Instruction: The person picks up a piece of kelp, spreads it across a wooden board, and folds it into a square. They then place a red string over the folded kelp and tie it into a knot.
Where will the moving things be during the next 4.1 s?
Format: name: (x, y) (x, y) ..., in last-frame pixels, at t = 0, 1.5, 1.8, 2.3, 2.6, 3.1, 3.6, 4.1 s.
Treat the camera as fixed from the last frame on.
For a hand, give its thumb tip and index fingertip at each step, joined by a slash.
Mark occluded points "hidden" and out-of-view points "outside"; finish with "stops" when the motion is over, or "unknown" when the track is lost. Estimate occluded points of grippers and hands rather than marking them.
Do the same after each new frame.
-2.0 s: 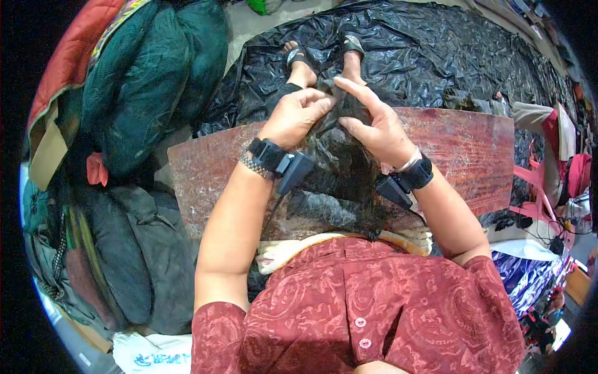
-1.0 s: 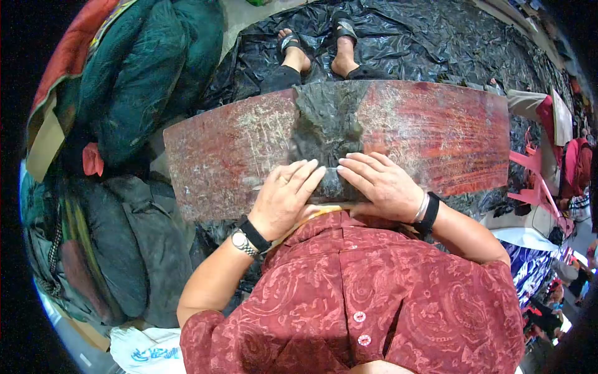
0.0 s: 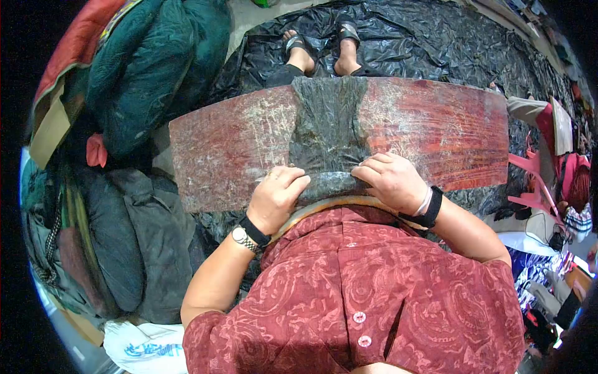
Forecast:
long dark green kelp sheet: (328, 145) (330, 145) (332, 145) (329, 137) (331, 130) (328, 140) (321, 140) (321, 137)
left hand: (294, 191)/(307, 179) (293, 184)/(302, 174) (292, 189)/(301, 178) (293, 169)/(286, 146) (327, 186)/(337, 145) (288, 183)/(302, 162) (289, 178)/(279, 166) (310, 184)/(311, 147)
right hand: (363, 189)/(358, 175) (367, 182)/(358, 168) (373, 180)/(370, 169) (369, 155)/(370, 133) (356, 178)/(349, 153) (371, 171)/(360, 159) (358, 153)/(367, 130) (356, 166)/(343, 150)

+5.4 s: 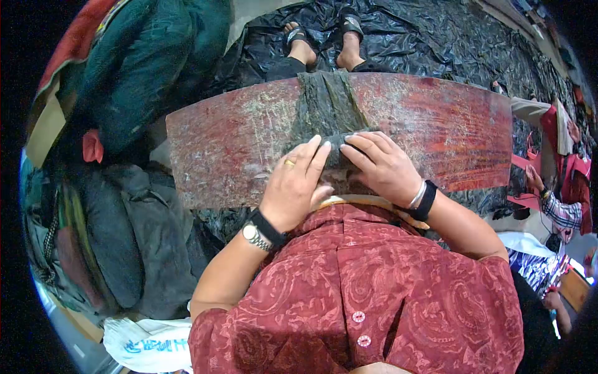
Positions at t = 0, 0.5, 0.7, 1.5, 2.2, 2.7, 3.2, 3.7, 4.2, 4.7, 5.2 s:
long dark green kelp sheet: (332, 131) (337, 150) (332, 147) (333, 140) (332, 142) (332, 122) (335, 139) (340, 124) (339, 139) (335, 156) (331, 151)
left hand: (324, 183)/(329, 145) (302, 188)/(315, 177) (298, 185)/(308, 175) (320, 182)/(330, 150) (297, 159)/(295, 152) (325, 173)/(334, 134) (304, 158)/(313, 141) (327, 168)/(342, 125) (324, 171)/(342, 136) (319, 161)/(313, 131) (312, 133)/(308, 123)
right hand: (360, 171)/(347, 148) (370, 179)/(363, 169) (367, 168)/(364, 155) (363, 167)/(349, 150) (363, 142)/(365, 126) (357, 159)/(345, 139) (357, 148)/(362, 134) (359, 136)/(364, 116) (357, 157)/(350, 133) (343, 145)/(349, 129) (330, 121)/(335, 115)

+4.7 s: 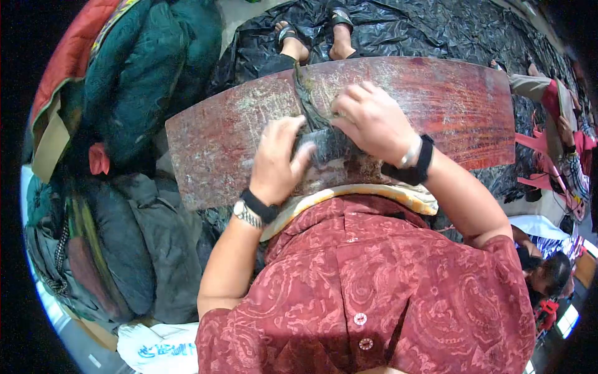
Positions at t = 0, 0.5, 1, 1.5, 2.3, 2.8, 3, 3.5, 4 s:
long dark green kelp sheet: (327, 142) (324, 139) (327, 135) (330, 134) (334, 128) (333, 138) (336, 144) (329, 137) (355, 129)
left hand: (312, 150)/(302, 119) (304, 123)/(298, 113) (313, 113)/(308, 105) (315, 121)/(311, 100) (312, 100)/(309, 90) (324, 175)/(329, 128) (320, 173)/(330, 134) (301, 139)/(299, 123) (325, 150)/(334, 117)
right hand: (334, 130)/(339, 114) (320, 108)/(324, 103) (322, 109)/(313, 94) (321, 107)/(323, 105) (327, 84)/(324, 85) (359, 158)/(344, 134) (359, 158)/(349, 141) (350, 135)/(357, 116) (375, 141)/(376, 125)

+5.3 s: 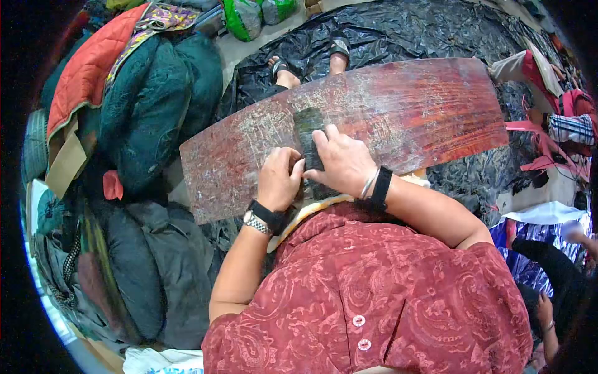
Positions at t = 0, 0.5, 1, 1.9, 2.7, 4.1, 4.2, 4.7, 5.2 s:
long dark green kelp sheet: (311, 145) (343, 132) (351, 127) (376, 119) (386, 109) (371, 114) (352, 118) (305, 127) (333, 123)
left hand: (302, 162)/(295, 156) (311, 162)/(306, 162) (296, 154)/(294, 152) (332, 150)/(328, 120) (353, 153)/(360, 113) (284, 149)/(288, 147) (256, 156)/(259, 154) (295, 151)/(299, 126) (317, 169)/(317, 127)
right hand: (310, 171)/(320, 137) (373, 124)/(372, 102) (370, 137)/(373, 101) (430, 117)/(436, 96) (421, 110)/(413, 93) (438, 100)/(431, 82) (419, 107)/(410, 89) (347, 124)/(338, 112) (428, 109)/(424, 92)

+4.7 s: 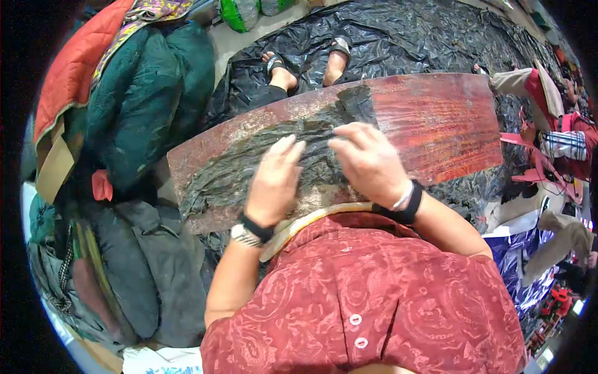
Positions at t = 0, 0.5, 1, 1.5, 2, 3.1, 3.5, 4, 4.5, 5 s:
long dark green kelp sheet: (304, 150) (325, 147) (324, 144) (337, 140) (347, 136) (313, 145) (322, 138) (344, 131) (364, 136) (380, 132)
left hand: (291, 172)/(297, 146) (313, 187)/(315, 144) (296, 194)/(295, 146) (337, 173)/(346, 132) (346, 163)/(358, 129) (209, 191)/(186, 170) (313, 177)/(312, 136) (347, 163)/(360, 129) (350, 160)/(361, 123) (346, 171)/(358, 124)
right hand: (349, 151)/(340, 138) (432, 136)/(430, 119) (426, 137)/(423, 116) (397, 134)/(398, 114) (439, 134)/(443, 109) (423, 125)/(427, 98) (399, 144)/(391, 124) (411, 143)/(407, 118) (458, 127)/(467, 104) (485, 128)/(489, 117)

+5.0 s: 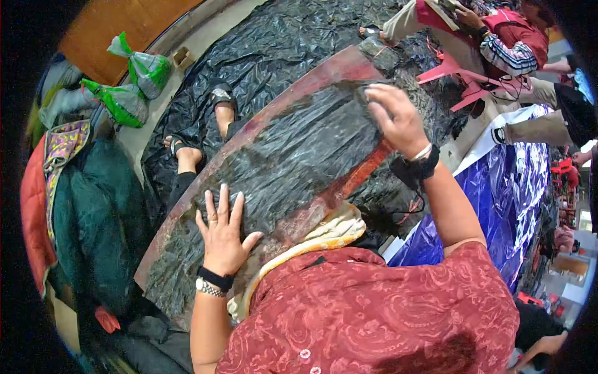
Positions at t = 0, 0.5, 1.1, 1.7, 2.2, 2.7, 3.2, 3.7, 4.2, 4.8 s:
long dark green kelp sheet: (278, 170) (279, 166) (274, 175) (199, 233) stops
crumpled olive kelp piece: hidden hidden hidden hidden (252, 315) (232, 308) (195, 352) (172, 373) (154, 367) hidden
right hand: (369, 110)/(368, 95) (373, 78)/(380, 78) (343, 104)/(343, 75) (254, 239)/(232, 234) (228, 251)/(215, 249) (225, 260)/(216, 258) (216, 262)/(206, 263) (205, 275)/(196, 277) (204, 285)/(194, 289) (209, 279)/(203, 281)

